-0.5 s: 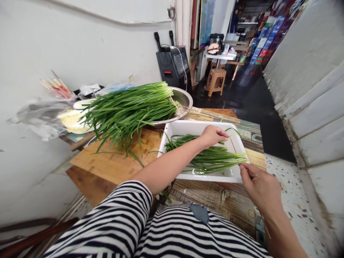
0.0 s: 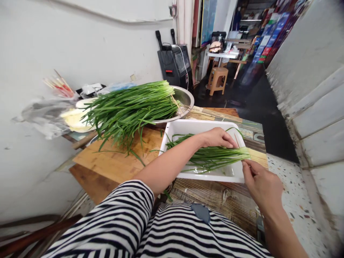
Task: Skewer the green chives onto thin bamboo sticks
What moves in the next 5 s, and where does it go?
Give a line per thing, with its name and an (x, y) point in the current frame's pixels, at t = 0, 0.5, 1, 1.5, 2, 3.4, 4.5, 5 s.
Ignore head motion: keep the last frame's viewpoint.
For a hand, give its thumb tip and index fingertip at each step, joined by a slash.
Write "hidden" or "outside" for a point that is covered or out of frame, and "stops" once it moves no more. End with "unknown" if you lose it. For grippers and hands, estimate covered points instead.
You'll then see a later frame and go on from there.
bunch of green chives: (217, 156) (216, 155) (216, 156) (216, 156) (216, 156) (209, 171) (217, 155) (217, 155)
thin bamboo skewer: (240, 151) (240, 151) (238, 151) (238, 151) (238, 151) (223, 182) (241, 149) (241, 149)
left hand: (230, 148)/(237, 148) (214, 148)/(219, 147) (230, 135)/(230, 134) (228, 137)/(230, 134) (228, 137)/(229, 135) (215, 147)/(216, 148) (229, 134)/(234, 131) (227, 133)/(232, 130)
right hand: (245, 164)/(245, 162) (246, 164)/(245, 162) (244, 166)/(242, 163) (244, 166)/(241, 163) (244, 166)/(241, 163) (234, 200)/(230, 194) (247, 164)/(244, 161) (247, 164)/(244, 161)

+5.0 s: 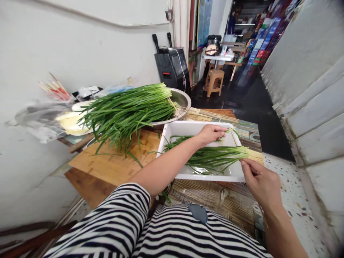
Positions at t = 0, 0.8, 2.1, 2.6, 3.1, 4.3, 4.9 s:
bunch of green chives: (214, 156) (214, 156) (217, 157) (204, 177) (204, 174) (217, 155) (217, 155)
thin bamboo skewer: (237, 148) (237, 149) (239, 149) (221, 194) (218, 191) (239, 149) (238, 149)
left hand: (223, 134)/(229, 130) (223, 133)/(229, 130) (229, 138)/(234, 134) (216, 150)/(217, 150) (209, 148)/(211, 141) (227, 134)/(230, 133) (227, 133)/(229, 132)
right hand: (243, 163)/(240, 160) (243, 164)/(240, 161) (244, 165)/(241, 162) (236, 208)/(224, 200) (232, 209)/(223, 200) (243, 162)/(240, 160) (243, 163)/(240, 160)

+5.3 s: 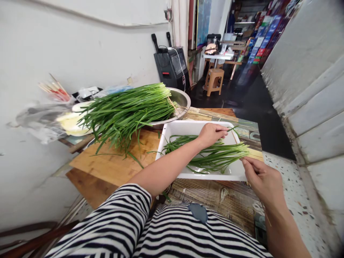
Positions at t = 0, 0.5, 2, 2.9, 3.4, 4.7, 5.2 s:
left hand: (227, 133)/(229, 130) (231, 141)/(236, 140) (218, 132)/(220, 131) (226, 131)/(226, 130) (228, 132)/(229, 129) (233, 141)/(235, 140) (224, 132)/(228, 128)
right hand: (244, 162)/(240, 159) (247, 162)/(244, 159) (244, 172)/(240, 168) (243, 161)/(240, 158) stops

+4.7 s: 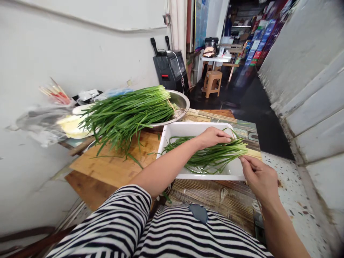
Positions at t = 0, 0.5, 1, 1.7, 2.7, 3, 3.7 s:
bunch of green chives: (216, 153) (215, 153) (215, 153) (215, 153) (202, 166) (205, 168) (212, 165)
thin bamboo skewer: (238, 146) (236, 147) (235, 147) (236, 147) (219, 179) (221, 180) (230, 165)
left hand: (231, 141)/(233, 140) (222, 133)/(227, 129) (223, 130)/(226, 130) (228, 135)/(231, 135) (213, 135)/(213, 136) (214, 145)/(214, 144) (212, 142)/(211, 145)
right hand: (242, 159)/(239, 157) (241, 161)/(237, 158) (241, 161)/(236, 158) (240, 160)/(236, 158) (233, 195)/(225, 188) (234, 195)/(226, 188) (240, 184)/(236, 178)

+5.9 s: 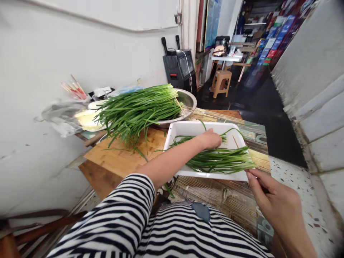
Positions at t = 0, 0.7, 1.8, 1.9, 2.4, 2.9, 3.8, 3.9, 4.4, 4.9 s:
bunch of green chives: (221, 161) (220, 156) (221, 156) (220, 157) (208, 164) (219, 157) (219, 155) (219, 155) (212, 160) (212, 161)
thin bamboo skewer: (241, 156) (242, 151) (243, 150) (241, 153) (224, 172) (240, 152) (241, 150) (240, 150) (231, 163) (231, 164)
right hand: (249, 176)/(247, 171) (247, 164)/(243, 161) (248, 165)/(245, 162) (247, 170)/(243, 166) (233, 188)/(229, 181) (247, 167)/(243, 164) (246, 163)/(243, 161) (246, 163)/(243, 162) (237, 178)/(234, 172) (237, 181)/(233, 174)

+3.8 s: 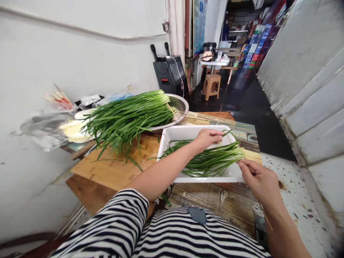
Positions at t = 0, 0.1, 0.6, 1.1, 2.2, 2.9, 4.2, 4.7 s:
bunch of green chives: (213, 158) (213, 158) (206, 163) (207, 164) (213, 158) stops
thin bamboo skewer: (233, 150) (233, 150) (224, 165) (224, 166) (234, 152) stops
left hand: (223, 138)/(225, 134) (223, 139)/(225, 135) (213, 141)/(214, 140) (215, 146)/(216, 147) (220, 137)/(224, 134) (220, 137)/(226, 133) (221, 134)/(220, 134) (224, 134)/(223, 134)
right hand: (239, 164)/(236, 162) (239, 164)/(236, 162) (231, 180)/(228, 174) (231, 182)/(227, 176) (240, 166)/(236, 163) stops

